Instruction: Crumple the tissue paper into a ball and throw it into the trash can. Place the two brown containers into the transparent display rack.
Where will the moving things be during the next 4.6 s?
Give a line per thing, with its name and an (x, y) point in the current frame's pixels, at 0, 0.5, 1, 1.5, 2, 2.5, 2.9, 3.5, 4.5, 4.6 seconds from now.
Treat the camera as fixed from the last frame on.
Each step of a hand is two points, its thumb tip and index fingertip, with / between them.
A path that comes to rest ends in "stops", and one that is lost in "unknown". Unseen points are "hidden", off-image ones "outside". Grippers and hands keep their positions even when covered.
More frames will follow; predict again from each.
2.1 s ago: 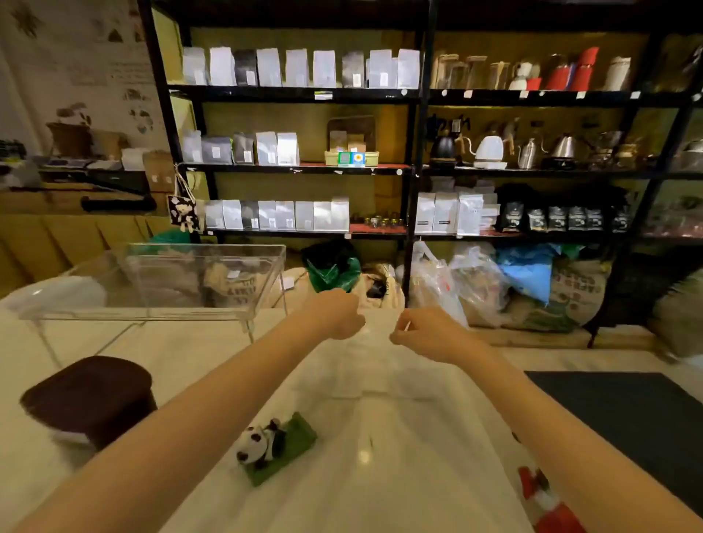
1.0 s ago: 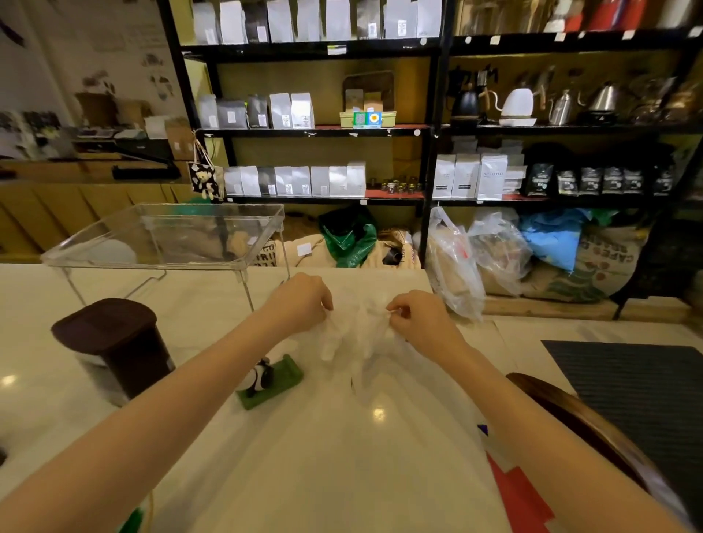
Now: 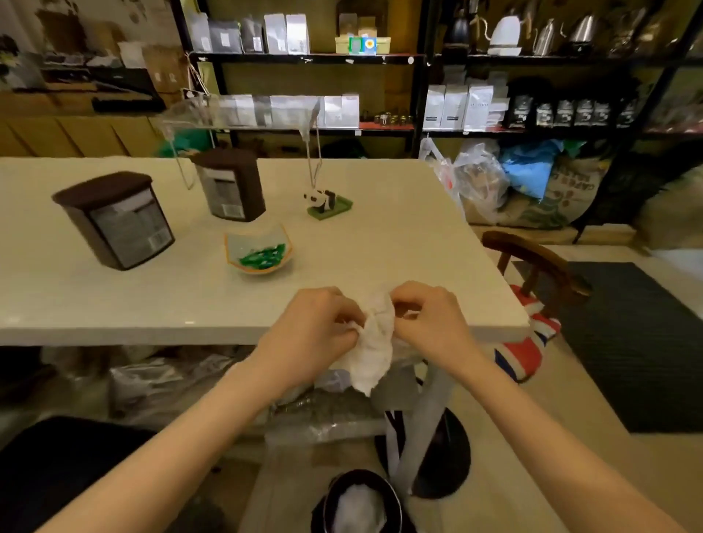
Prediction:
white tissue paper: (360, 354) (337, 493) (345, 522) (347, 517) (343, 525) (343, 525) hidden hidden hidden hidden
white tissue paper: (380, 330) (378, 487) (374, 528) (365, 511) (360, 521) (360, 521) hidden hidden hidden hidden
brown lidded container: (118, 221) (118, 221) (118, 221) (118, 221) (118, 221) (118, 221) (118, 221) (130, 226) (119, 99) (126, 76)
left hand: (353, 328)/(368, 321) (326, 490)/(338, 468) outside outside/(346, 530) (327, 505)/(324, 499) (230, 403)/(230, 380) (114, 270)/(111, 247) (115, 251)/(88, 216) (110, 110)/(95, 78) (117, 85)/(101, 55)
right hand: (378, 313)/(377, 313) (377, 476)/(377, 458) (377, 521)/(371, 519) (371, 521)/(369, 513) (361, 505)/(358, 508) (303, 403)/(301, 385) (222, 271)/(218, 258) (153, 219)/(156, 199) (143, 75)/(133, 62) (154, 53)/(142, 49)

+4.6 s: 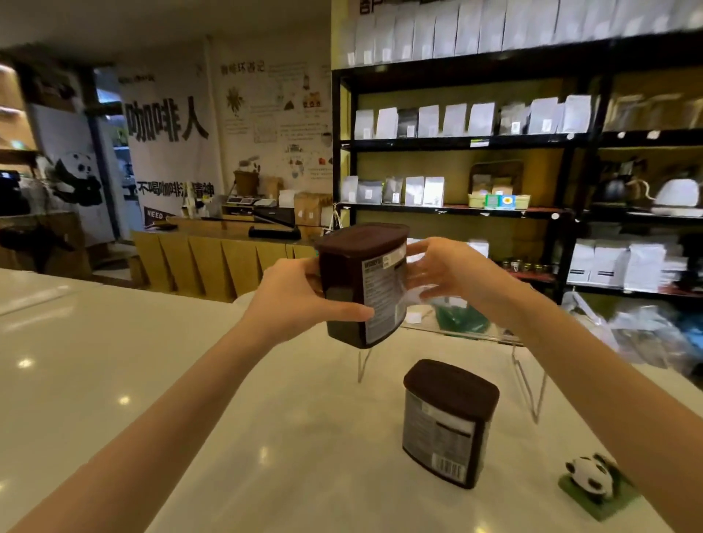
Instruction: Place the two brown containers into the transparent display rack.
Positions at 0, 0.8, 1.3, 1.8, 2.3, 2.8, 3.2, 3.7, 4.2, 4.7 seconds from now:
brown lidded container: (364, 285) (392, 258) (392, 264) (394, 264) (394, 264) (388, 253) stops
brown lidded container: (448, 423) (448, 423) (448, 423) (448, 423) (448, 423) (448, 423) (446, 416) (447, 419) (450, 395) (455, 268)
left hand: (368, 309)/(350, 267) (404, 269)/(388, 251) (405, 273)/(382, 254) (405, 271)/(385, 253) (402, 278)/(385, 271) (410, 292)/(418, 276) (432, 411)/(419, 362) (479, 469)/(426, 375) (479, 437)/(439, 349) (460, 294)/(445, 230)
right hand: (405, 265)/(396, 263) (403, 236)/(402, 240) (405, 237)/(402, 248) (414, 243)/(406, 257) (423, 270)/(424, 267) (493, 343)/(482, 333) (479, 437)/(477, 393) (484, 445)/(477, 406) (480, 419)/(468, 388) (461, 277)/(470, 249)

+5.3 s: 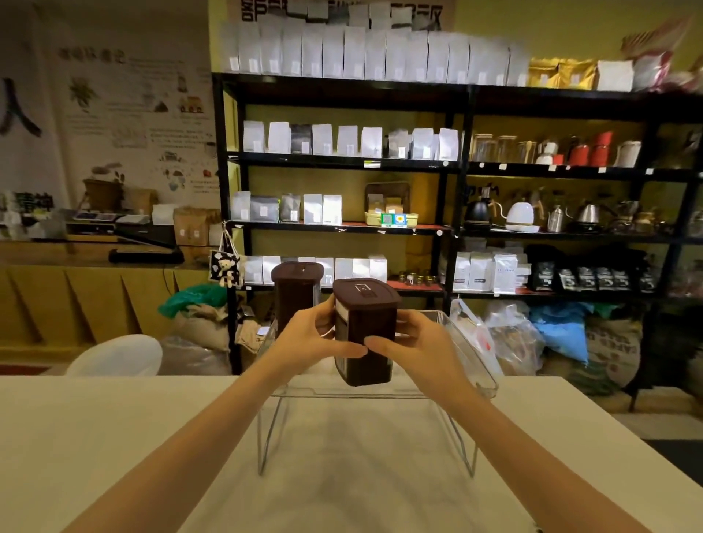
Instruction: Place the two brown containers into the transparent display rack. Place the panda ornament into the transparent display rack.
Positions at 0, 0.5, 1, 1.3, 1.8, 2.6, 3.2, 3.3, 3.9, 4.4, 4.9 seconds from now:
brown lidded container: (366, 331) (359, 325) (350, 311) (350, 307) (350, 305) (342, 299) stops
panda ornament on green base: outside outside outside outside outside outside outside outside (557, 480) (461, 315) (423, 308)
left hand: (360, 356)/(357, 306) (356, 345)/(333, 274) (348, 316)/(336, 265) (349, 312)/(336, 264) (349, 312)/(335, 267) (519, 418)/(505, 359) outside outside (571, 495)/(540, 461) (456, 324)/(452, 299) (410, 309)/(409, 299)
right hand: (364, 336)/(382, 310) (364, 335)/(376, 309) (354, 318)/(367, 297) (354, 325)/(367, 295) (358, 330)/(363, 306) (578, 452)/(557, 423) outside/(580, 532) outside (590, 476)/(571, 457) (495, 314)/(489, 308) (444, 309)/(439, 305)

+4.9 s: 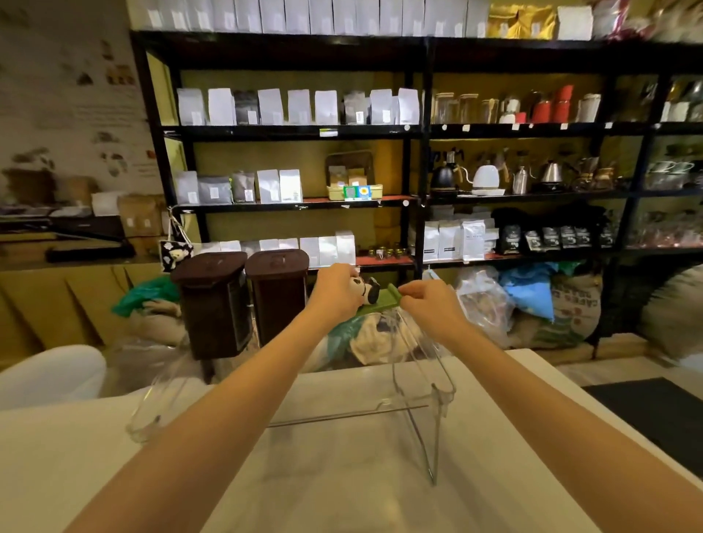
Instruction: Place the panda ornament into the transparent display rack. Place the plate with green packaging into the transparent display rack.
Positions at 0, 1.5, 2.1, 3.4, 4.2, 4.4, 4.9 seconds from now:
panda ornament on green base: (372, 293) (386, 309) (363, 297) stops
orange-rimmed plate with green packets: outside outside outside outside (386, 321) (383, 324) (379, 323)
left hand: (358, 297)/(357, 284) (391, 282)/(375, 287) outside outside (375, 352)/(373, 316) (373, 352)/(370, 321) (370, 345)/(365, 324)
right hand: (397, 293)/(392, 288) (446, 337)/(433, 331) outside outside (430, 320)/(432, 341) (420, 322)/(425, 344) (415, 318)/(421, 339)

